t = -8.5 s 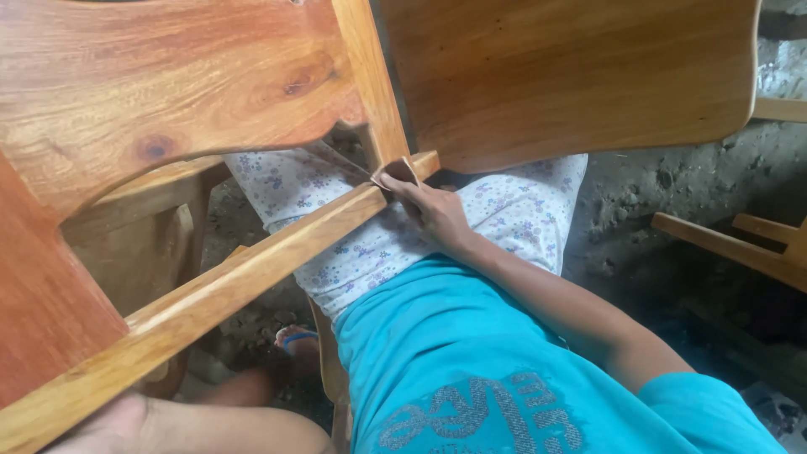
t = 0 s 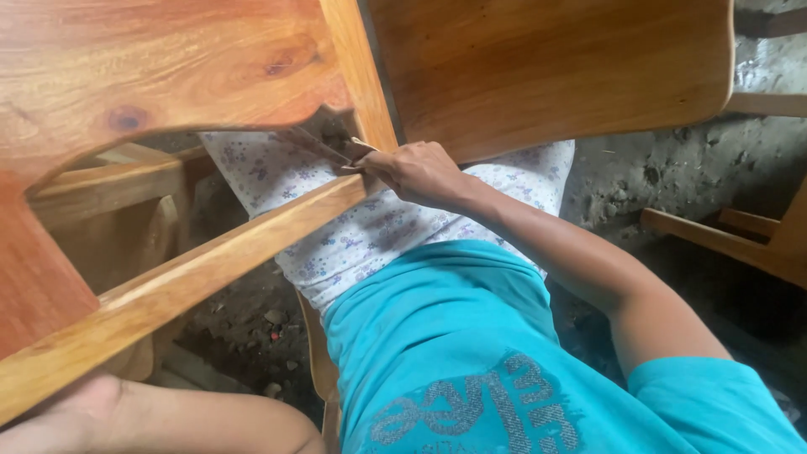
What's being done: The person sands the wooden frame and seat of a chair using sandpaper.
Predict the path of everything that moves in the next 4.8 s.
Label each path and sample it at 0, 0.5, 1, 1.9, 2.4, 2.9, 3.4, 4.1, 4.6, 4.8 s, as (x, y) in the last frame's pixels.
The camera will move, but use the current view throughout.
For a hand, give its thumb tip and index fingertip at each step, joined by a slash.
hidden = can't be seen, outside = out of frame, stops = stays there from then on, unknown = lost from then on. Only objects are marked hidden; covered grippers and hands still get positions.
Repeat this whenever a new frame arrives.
wooden chair with reddish carved backrest: hidden hidden (329, 39) (256, 61) (220, 92) (217, 133) (205, 120) (141, 210) (144, 215) (148, 225)
folded piece of brown sandpaper: (362, 156) (411, 129) (375, 159) (127, 291) (101, 305) (94, 338) (102, 343) (149, 324) (198, 298) (114, 349)
right hand: (372, 169)/(363, 165) (419, 153)/(401, 139) (378, 167)/(375, 169) (174, 312)/(113, 308) (160, 328)/(102, 318) (150, 345)/(83, 338) (161, 336)/(98, 342) (206, 322)/(143, 323) (231, 302)/(179, 289) (156, 346)/(87, 339)

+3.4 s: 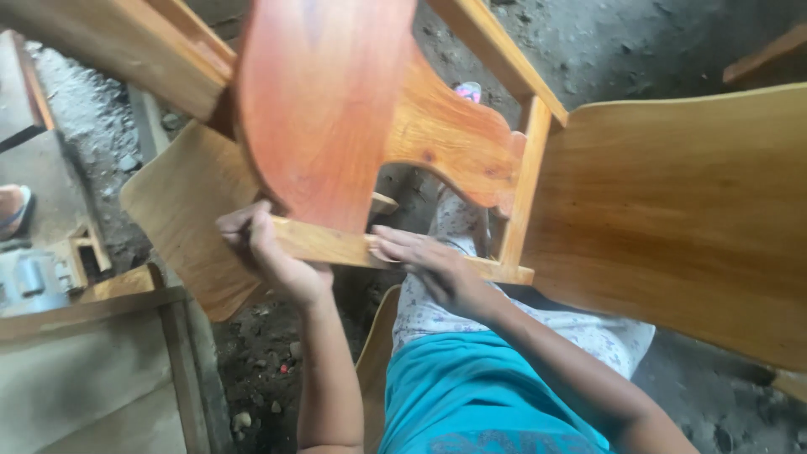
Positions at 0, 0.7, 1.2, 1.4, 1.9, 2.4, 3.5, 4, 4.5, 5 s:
wooden chair with reddish carved backrest: (530, 174) (486, 194) (495, 195) (493, 200) (460, 208) (478, 194) (513, 160) (512, 163) (513, 154) (509, 145)
folded piece of brown sandpaper: (378, 248) (395, 256) (410, 262) (366, 258) (380, 249) (368, 261) (430, 254) (403, 151) (398, 173) (408, 159)
left hand: (258, 214)/(259, 212) (269, 219)/(273, 216) (262, 220)/(268, 223) (266, 221)/(270, 226) (271, 221)/(273, 216) (279, 214)/(276, 214) (256, 221)/(258, 220) stops
right hand: (406, 264)/(378, 246) (422, 274)/(397, 252) (425, 276)/(406, 250) (386, 271)/(362, 244) (391, 260)/(376, 234) (383, 272)/(365, 250) (448, 264)/(429, 252) (405, 182)/(381, 174) (398, 182)/(410, 174) (397, 177)/(417, 143)

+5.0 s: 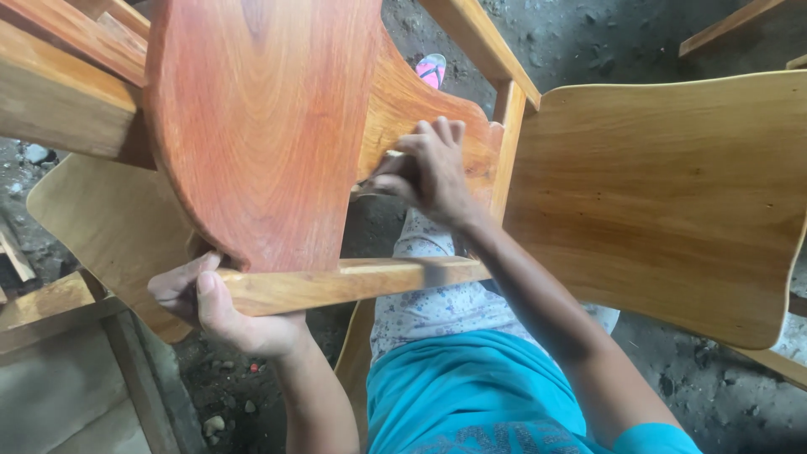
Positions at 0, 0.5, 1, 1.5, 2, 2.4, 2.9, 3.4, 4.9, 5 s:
folded piece of brown sandpaper: (385, 170) (372, 182) (385, 192) (398, 181) (385, 173) (381, 185) (364, 186) (367, 189) (361, 187) (376, 182)
left hand: (202, 279)/(206, 269) (192, 290)/(198, 268) (196, 287)/(202, 263) (187, 284)/(194, 260) (186, 285)/(195, 255) (187, 276)/(189, 253) (192, 272)/(197, 254) (205, 271)/(205, 256) (212, 278)/(214, 267) (214, 279)/(215, 270)
right hand: (373, 193)/(393, 151) (356, 185)/(383, 168) (374, 181)/(394, 171) (385, 182)/(410, 165) (374, 163)/(392, 148) (369, 191)/(393, 166) (355, 199)/(378, 169) (354, 200)/(383, 169) (341, 173)/(373, 174) (366, 165)/(388, 169)

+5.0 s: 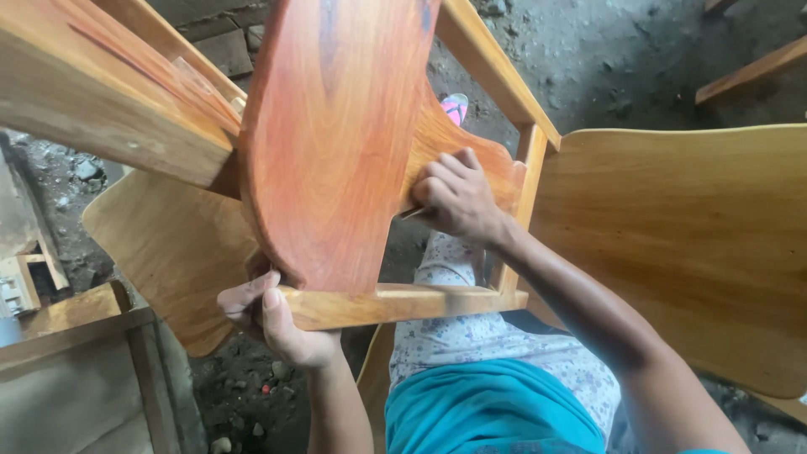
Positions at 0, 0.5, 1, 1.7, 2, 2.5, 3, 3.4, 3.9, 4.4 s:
wooden chair with reddish carved backrest: (527, 199) (538, 193) (537, 193) (547, 195) (544, 190) (541, 190) (548, 196) (554, 199) (560, 208) (569, 214)
folded piece of brown sandpaper: (412, 213) (409, 206) (415, 209) (409, 216) (435, 212) (441, 216) (424, 216) (415, 216) (474, 240) (481, 241)
right hand: (404, 197)/(423, 202) (398, 216)/(420, 193) (412, 189)/(427, 192) (390, 232)/(422, 197) (425, 224)/(450, 195) (455, 207)/(446, 200) (428, 185)/(448, 204) (420, 188)/(442, 199) (461, 239)/(477, 233) (464, 237)/(495, 241)

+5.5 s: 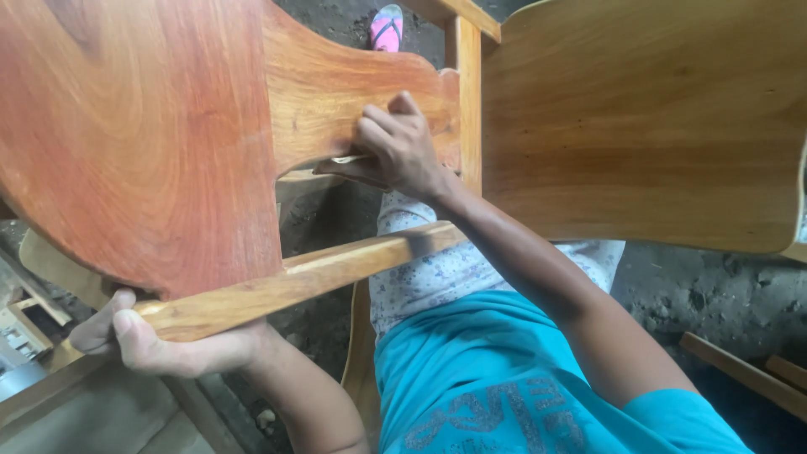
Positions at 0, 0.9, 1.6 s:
folded piece of brown sandpaper: (344, 165) (338, 165) (379, 171)
right hand: (323, 169)/(368, 150) (322, 173)/(360, 146) (376, 177)/(407, 157)

